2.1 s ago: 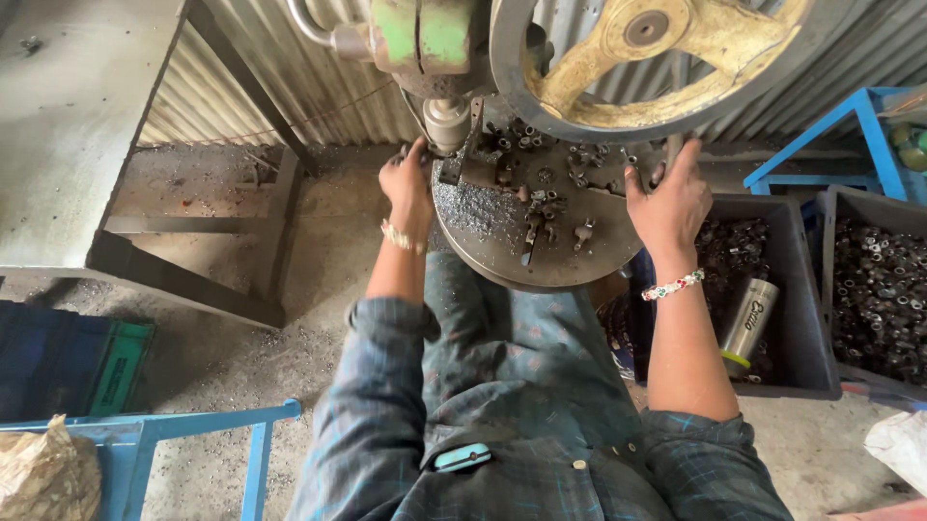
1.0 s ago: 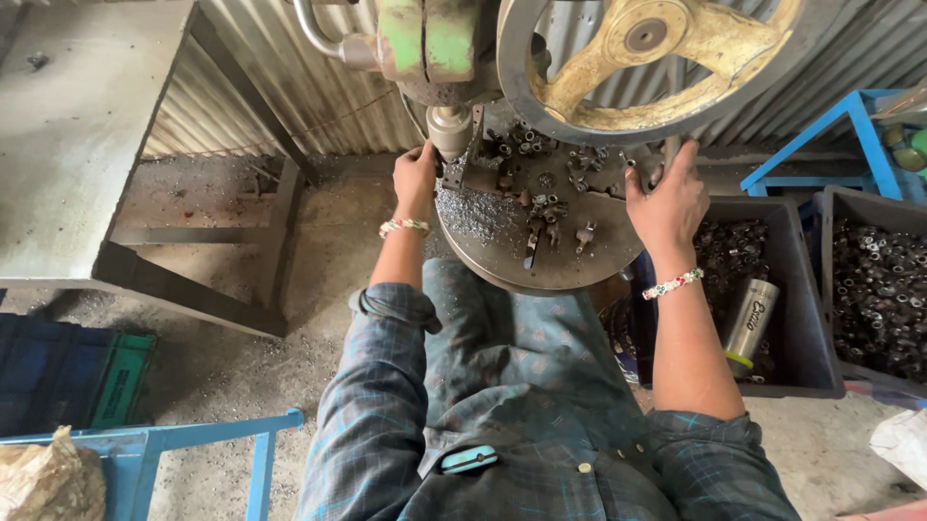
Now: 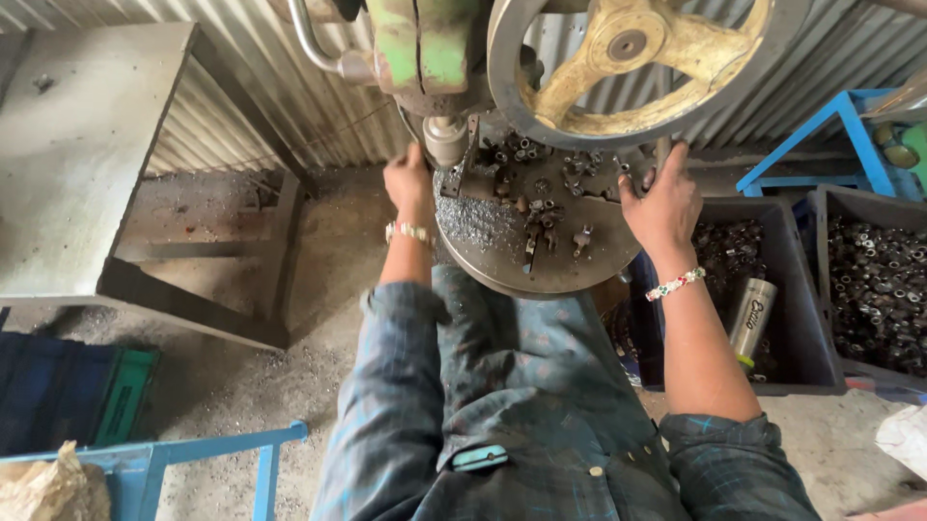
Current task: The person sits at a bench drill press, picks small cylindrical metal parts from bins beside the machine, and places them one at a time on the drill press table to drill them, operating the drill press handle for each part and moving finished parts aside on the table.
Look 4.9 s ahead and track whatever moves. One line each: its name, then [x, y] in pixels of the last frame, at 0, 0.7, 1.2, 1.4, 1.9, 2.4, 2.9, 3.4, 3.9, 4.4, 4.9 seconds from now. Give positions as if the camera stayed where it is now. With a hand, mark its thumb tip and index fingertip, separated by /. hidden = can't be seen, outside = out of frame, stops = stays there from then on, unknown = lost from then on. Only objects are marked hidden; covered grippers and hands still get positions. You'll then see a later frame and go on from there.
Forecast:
steel drill press feed handle: [663, 151] [652, 140] [642, 127] [642, 132] [651, 133] [659, 140] [663, 149] [663, 158] [634, 123] [656, 122] [661, 154]
handful of small metal parts: [416, 155] [493, 351] hidden hidden hidden hidden hidden hidden hidden hidden hidden
handful of small metal parts: [582, 239] [582, 239] [582, 239] [582, 239] [582, 239] [571, 225] [407, 195] [424, 174] [425, 177] [408, 176] [422, 179]
left hand: [411, 138]/[415, 152] [500, 320]/[496, 328] [836, 271]/[843, 275] [721, 316]/[730, 320] [578, 275]/[575, 266] [584, 251]/[573, 225] [419, 193]/[410, 183] [422, 169]/[428, 161] [425, 169]/[428, 163] [399, 163]/[402, 163] [412, 156]/[412, 174]
right hand: [623, 181]/[676, 145] [612, 189]/[666, 147] [611, 194]/[660, 144] [610, 192]/[654, 147] [609, 173]/[647, 148] [613, 171]/[653, 142] [617, 171]/[657, 146] [617, 171]/[673, 126] [599, 88]/[612, 49] [611, 158]/[618, 125] [616, 179]/[667, 144]

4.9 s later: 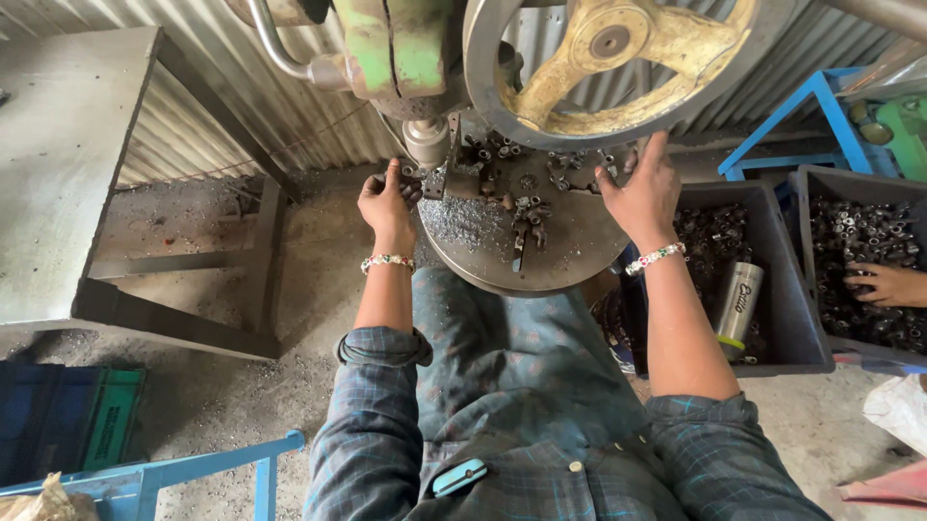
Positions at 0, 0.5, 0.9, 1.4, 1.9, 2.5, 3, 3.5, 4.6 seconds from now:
steel drill press feed handle: [643, 145] [633, 162] [630, 117] [632, 116] [642, 143] [633, 136] [638, 142] [642, 145] [641, 123]
handful of small metal parts: [404, 181] [407, 179] [409, 184] [407, 182] [448, 240] [532, 217] [430, 250] [390, 210] [399, 181]
left hand: [392, 158]/[393, 176] [405, 159]/[406, 172] [409, 167]/[411, 176] [384, 156]/[390, 165] [461, 234]/[463, 233] [540, 238]/[520, 237] [424, 235]/[430, 227] [382, 199]/[384, 191] [401, 171]/[405, 171]
right hand: [599, 171]/[649, 134] [599, 168]/[642, 146] [574, 120]/[625, 71] [582, 104]/[637, 51] [603, 167]/[656, 130] [601, 167]/[642, 141] [603, 166]/[645, 139] [604, 167]/[643, 143] [598, 159]/[629, 125]

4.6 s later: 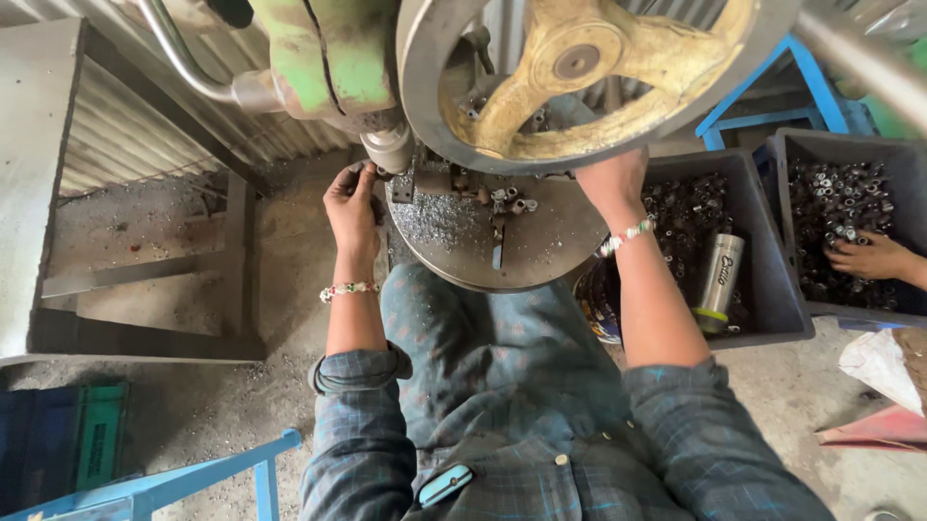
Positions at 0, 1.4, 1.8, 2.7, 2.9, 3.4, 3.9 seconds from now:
steel drill press feed handle: [613, 104] [618, 134] [617, 141] [613, 99] [605, 112] [591, 111] [611, 125]
handful of small metal parts: [368, 179] [367, 172] [366, 174] [374, 180] [375, 180] [372, 176] [400, 264]
left hand: [369, 168]/[374, 167] [357, 156]/[363, 175] [357, 159]/[363, 171] [375, 164]/[381, 175] [372, 165]/[378, 176] [368, 148]/[377, 156] [398, 242]/[397, 239]
right hand: [571, 143]/[601, 108] [578, 160]/[618, 135] [577, 159]/[626, 118] [574, 155]/[594, 134] [556, 120]/[567, 97] [562, 79]/[615, 25] [568, 141]/[606, 125]

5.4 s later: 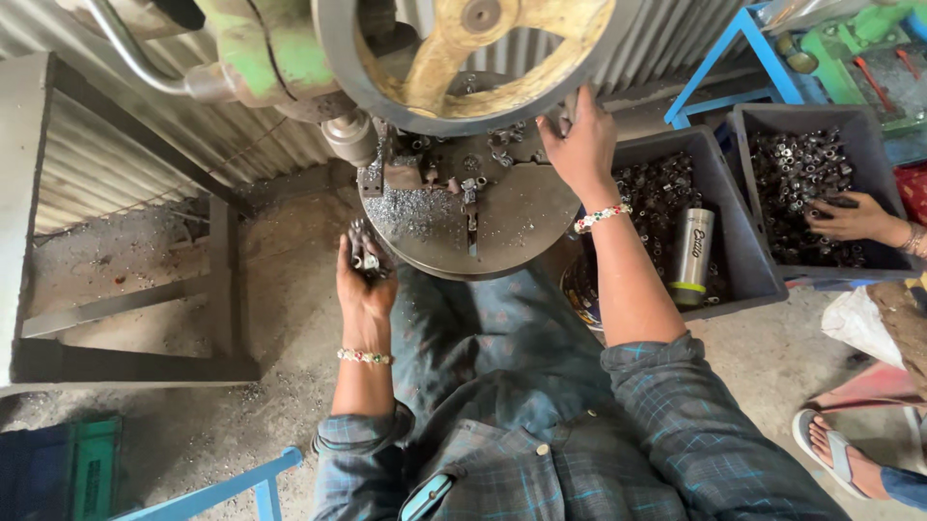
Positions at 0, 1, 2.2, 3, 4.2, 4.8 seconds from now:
steel drill press feed handle: [572, 104] [570, 127] [578, 107] [560, 90] [584, 121] [569, 98]
handful of small metal parts: [366, 256] [335, 184] [324, 176] [349, 192] [279, 238] [469, 163]
left hand: [347, 237]/[350, 230] [341, 170]/[342, 164] [322, 158]/[328, 173] [345, 164]/[348, 168] [241, 228]/[255, 224] [487, 179]/[486, 172]
right hand: [539, 116]/[569, 89] [543, 121]/[560, 112] [541, 134]/[582, 92] [514, 101]/[540, 59] [549, 142]/[589, 95] [543, 132]/[581, 94]

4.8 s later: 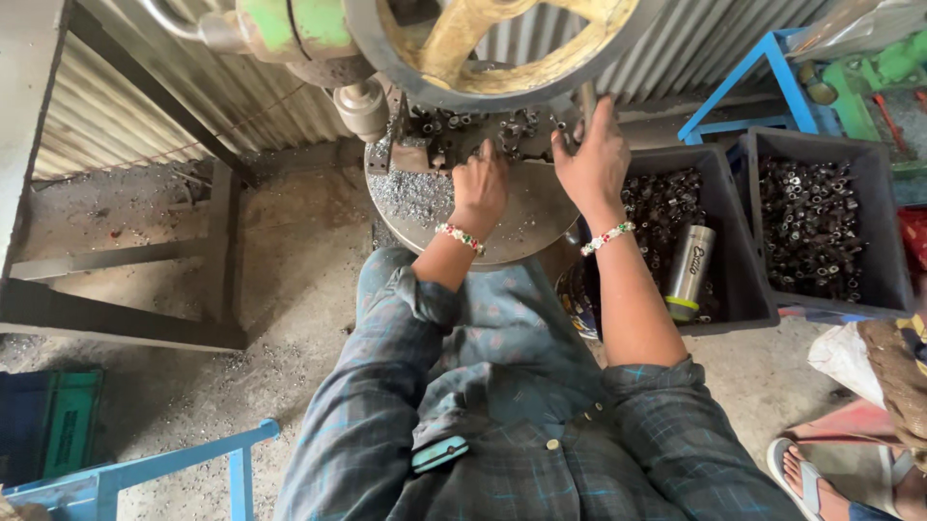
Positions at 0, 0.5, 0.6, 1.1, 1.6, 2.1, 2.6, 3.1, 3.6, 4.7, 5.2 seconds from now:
handful of small metal parts: [479, 156] [487, 175] [469, 208] [519, 211] [602, 137] [606, 153] [592, 203] [878, 205] hidden hidden hidden
few small metal parts: hidden hidden hidden hidden hidden hidden [598, 129] [597, 134] [599, 143] [351, 168] [366, 163]
left hand: [496, 174]/[495, 167] [504, 189]/[494, 161] [478, 201]/[478, 191] [528, 198]/[529, 183] [623, 128]/[616, 121] [628, 132]/[614, 123] [620, 136]/[604, 126] [621, 142]/[599, 131] [604, 140]/[605, 129] [345, 150]/[341, 153] [361, 142]/[357, 144]
right hand: [558, 133]/[601, 99] [558, 134]/[594, 109] [558, 131]/[594, 104] [558, 152]/[601, 98] [638, 137]/[622, 107] [627, 149]/[610, 132] [622, 181]/[605, 175] outside/[894, 141] [630, 84]/[574, 87] [593, 94]/[583, 115] [588, 101]/[582, 108]

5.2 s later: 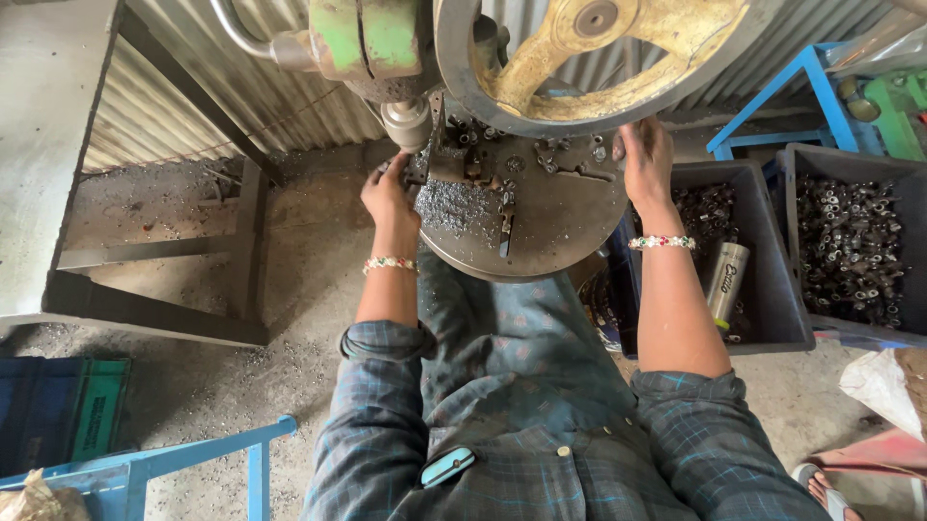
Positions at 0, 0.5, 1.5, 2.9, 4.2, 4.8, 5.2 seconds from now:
steel drill press feed handle: [637, 127] [639, 138] [607, 108] [636, 119] [623, 90] [631, 116] [630, 117]
few small metal parts: [401, 171] [391, 173] [388, 163] [382, 158] [375, 157] [487, 208] [450, 218]
left hand: [398, 150]/[393, 152] [382, 152]/[382, 155] [390, 147]/[393, 152] [358, 140]/[368, 164] [350, 144]/[359, 155] [512, 220]/[488, 201] [470, 207]/[451, 205]
right hand: [625, 117]/[618, 124] [612, 125]/[616, 128] [572, 63]/[601, 27] [593, 152]/[637, 121] [575, 105]/[644, 55] [594, 153]/[640, 120] [594, 154]/[635, 126]

